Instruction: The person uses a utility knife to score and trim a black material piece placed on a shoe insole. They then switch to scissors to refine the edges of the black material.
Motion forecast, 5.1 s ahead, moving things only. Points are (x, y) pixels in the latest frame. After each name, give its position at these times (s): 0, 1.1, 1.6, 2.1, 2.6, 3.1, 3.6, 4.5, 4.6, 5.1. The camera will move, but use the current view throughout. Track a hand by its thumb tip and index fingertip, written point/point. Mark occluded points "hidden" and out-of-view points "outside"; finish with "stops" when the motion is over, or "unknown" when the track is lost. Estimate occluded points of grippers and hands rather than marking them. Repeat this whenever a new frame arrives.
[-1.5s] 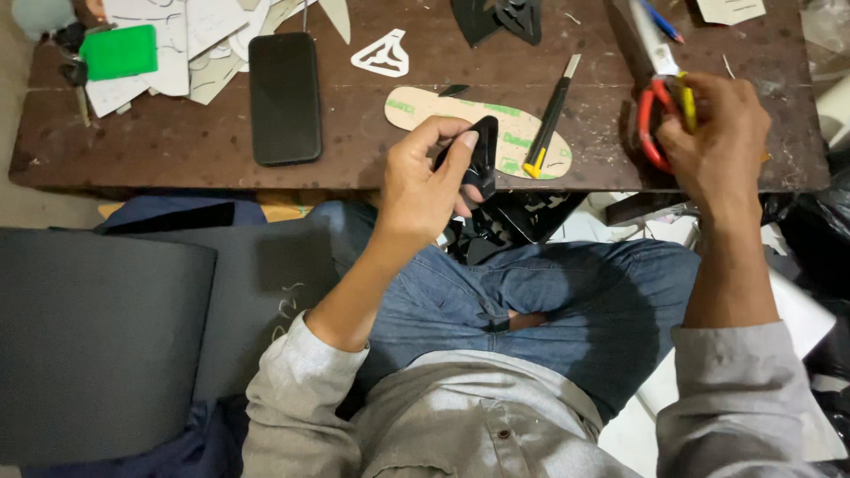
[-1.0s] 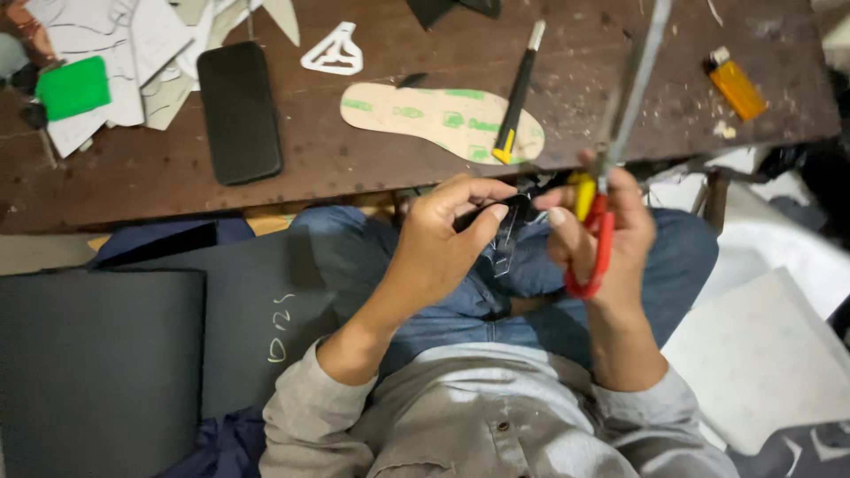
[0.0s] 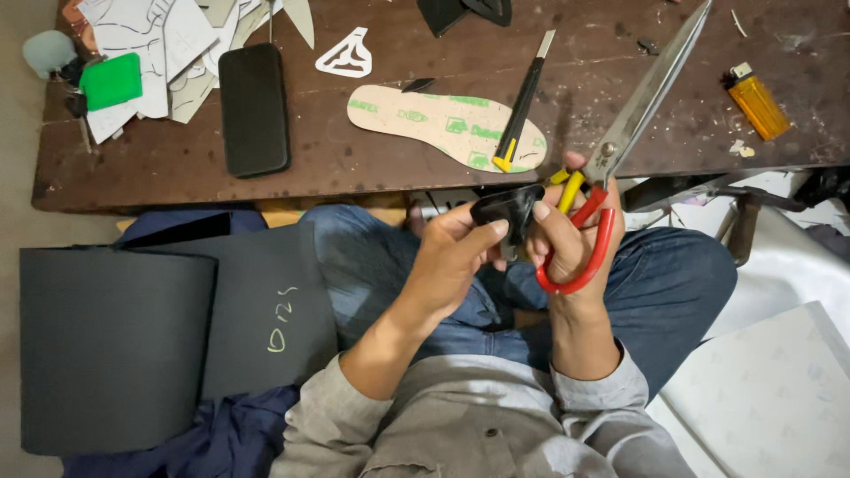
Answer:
scissors with red and yellow handles: (602, 162) (584, 173) (553, 197) (571, 189) (581, 184) (545, 190) (557, 207) (497, 220) (481, 227) (471, 227)
black triangular material piece: (509, 210) (501, 217) (487, 225) (496, 226) (502, 215) (466, 168) (485, 194) (429, 126) (414, 115) (405, 109)
left hand: (508, 227)/(509, 220) (489, 221)/(491, 213) (490, 230)/(491, 224) (498, 227)/(499, 225) (502, 231)/(498, 207) (458, 187)/(455, 178) (468, 209)/(459, 177) (401, 147)/(397, 134) (386, 140)/(382, 126) (378, 131)/(373, 118)
right hand: (537, 203)/(572, 156) (518, 220)/(556, 168) (506, 231)/(533, 185) (513, 221)/(547, 181) (521, 214)/(556, 178) (533, 223)/(511, 193) (499, 236)/(520, 193) (508, 253)/(461, 215) (493, 263)/(451, 228) (483, 257)/(445, 236)

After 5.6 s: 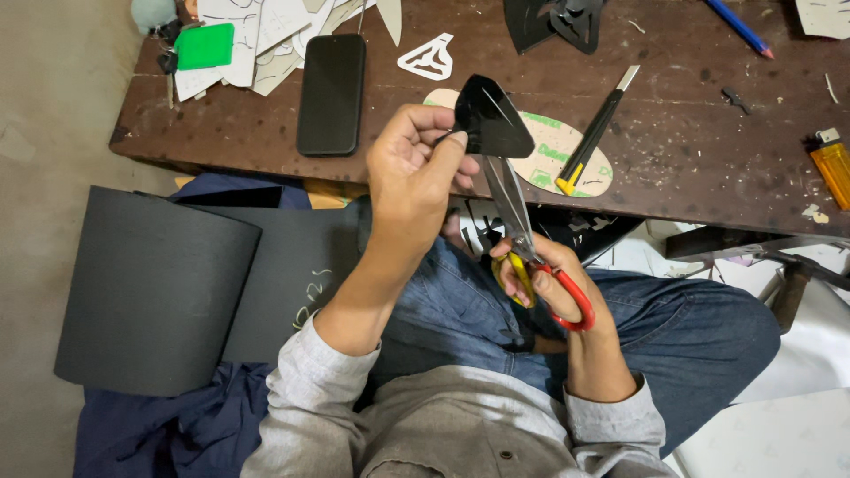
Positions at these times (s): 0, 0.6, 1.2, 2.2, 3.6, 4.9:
black triangular material piece: (491, 121) (495, 130) (498, 137) (497, 151) (508, 150) (539, 167)
left hand: (459, 133)/(456, 121) (464, 142)/(464, 127) (471, 159)/(471, 141) (470, 157)/(465, 142) (489, 166)/(484, 171) (510, 172)/(505, 176)
right hand: (533, 282)/(491, 254) (528, 285)/(492, 257) (536, 281)/(494, 257) (534, 283)/(502, 256) (548, 262)/(483, 260) (549, 264)/(484, 256)

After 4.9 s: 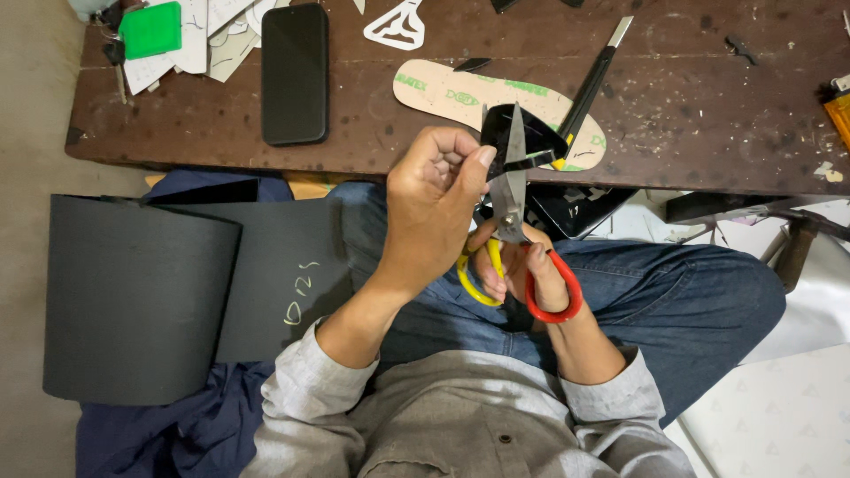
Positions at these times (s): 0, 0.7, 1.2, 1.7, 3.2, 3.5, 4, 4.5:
black triangular material piece: (518, 139) (509, 136) (504, 134) (503, 133) (489, 116) stops
left hand: (487, 148)/(482, 153) (484, 157)/(477, 163) (485, 168)/(480, 171) (488, 160)/(482, 157) (475, 117)/(465, 124) (475, 117)/(465, 125) (471, 117)/(462, 125) (472, 123)/(463, 131)
right hand: (537, 245)/(468, 240) (537, 242)/(475, 237) (534, 241)/(477, 236) (537, 241)/(479, 233) (528, 242)/(472, 246) (526, 244)/(470, 248) (521, 242)/(469, 244) (513, 241)/(470, 243)

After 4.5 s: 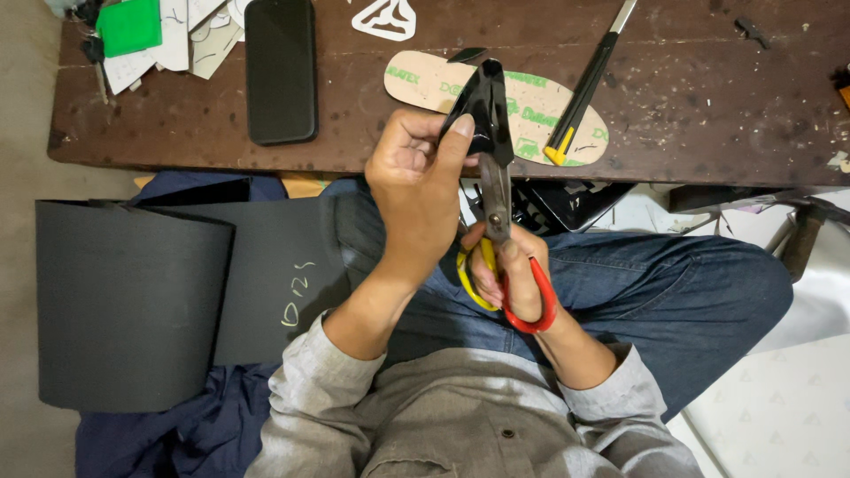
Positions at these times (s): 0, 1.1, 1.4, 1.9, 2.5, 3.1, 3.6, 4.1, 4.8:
black triangular material piece: (483, 113) (472, 115) (484, 128) (492, 130) (481, 137) (474, 136) (482, 122) (475, 115) (504, 138)
left hand: (463, 121)/(454, 129) (452, 105)/(444, 110) (466, 124)/(456, 126) (474, 127)/(464, 128) (464, 120)/(457, 124) (461, 115)/(453, 122) (456, 116)/(452, 115) (442, 110)/(439, 113) (486, 145)/(476, 144)
right hand: (509, 242)/(465, 243) (494, 243)/(463, 240) (502, 242)/(460, 234) (504, 237)/(465, 227) (499, 240)/(468, 233) (493, 240)/(463, 232) (501, 247)/(454, 234) (505, 248)/(446, 236) (513, 244)/(460, 239)

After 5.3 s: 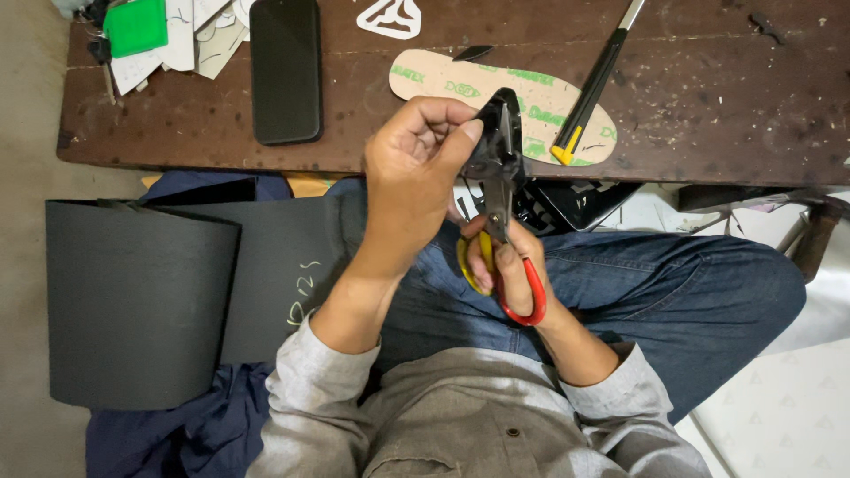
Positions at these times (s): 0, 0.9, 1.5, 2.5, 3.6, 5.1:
black triangular material piece: (498, 137) (505, 135) (500, 137) (467, 143) (480, 165) (461, 142)
left hand: (480, 127)/(473, 115) (486, 125)/(479, 120) (482, 119)/(482, 124) (461, 117)/(456, 133) (467, 142)/(469, 143) (450, 113)/(450, 119)
right hand: (502, 248)/(463, 232) (507, 244)/(465, 237) (500, 244)/(467, 237) (488, 247)/(467, 239) (484, 243)/(447, 222) (485, 237)/(467, 235)

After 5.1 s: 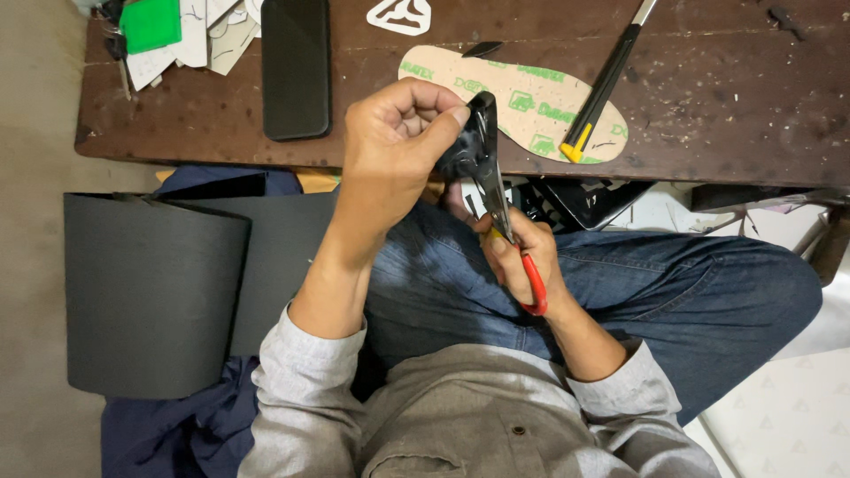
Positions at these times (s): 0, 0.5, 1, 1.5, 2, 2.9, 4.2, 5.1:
scissors with red and yellow handles: (501, 220) (501, 219) (502, 218) (504, 221) (505, 221) (505, 220) (503, 222) (595, 218)
black triangular material piece: (471, 139) (485, 145) (487, 143) (494, 148) (517, 146) (511, 143) (517, 147) (543, 240)
left hand: (462, 110)/(462, 117) (471, 110)/(472, 106) (471, 114)/(471, 110) (479, 125)/(476, 118) (497, 126)/(487, 117) (486, 129)/(479, 124) (475, 110)/(478, 108) (496, 203)/(501, 202)
right hand: (494, 235)/(477, 233) (492, 242)/(473, 237) (498, 238)/(473, 231) (497, 241)/(474, 236) (493, 242)/(477, 236) (501, 242)/(476, 233) (486, 239)/(474, 236) (520, 246)/(530, 226)

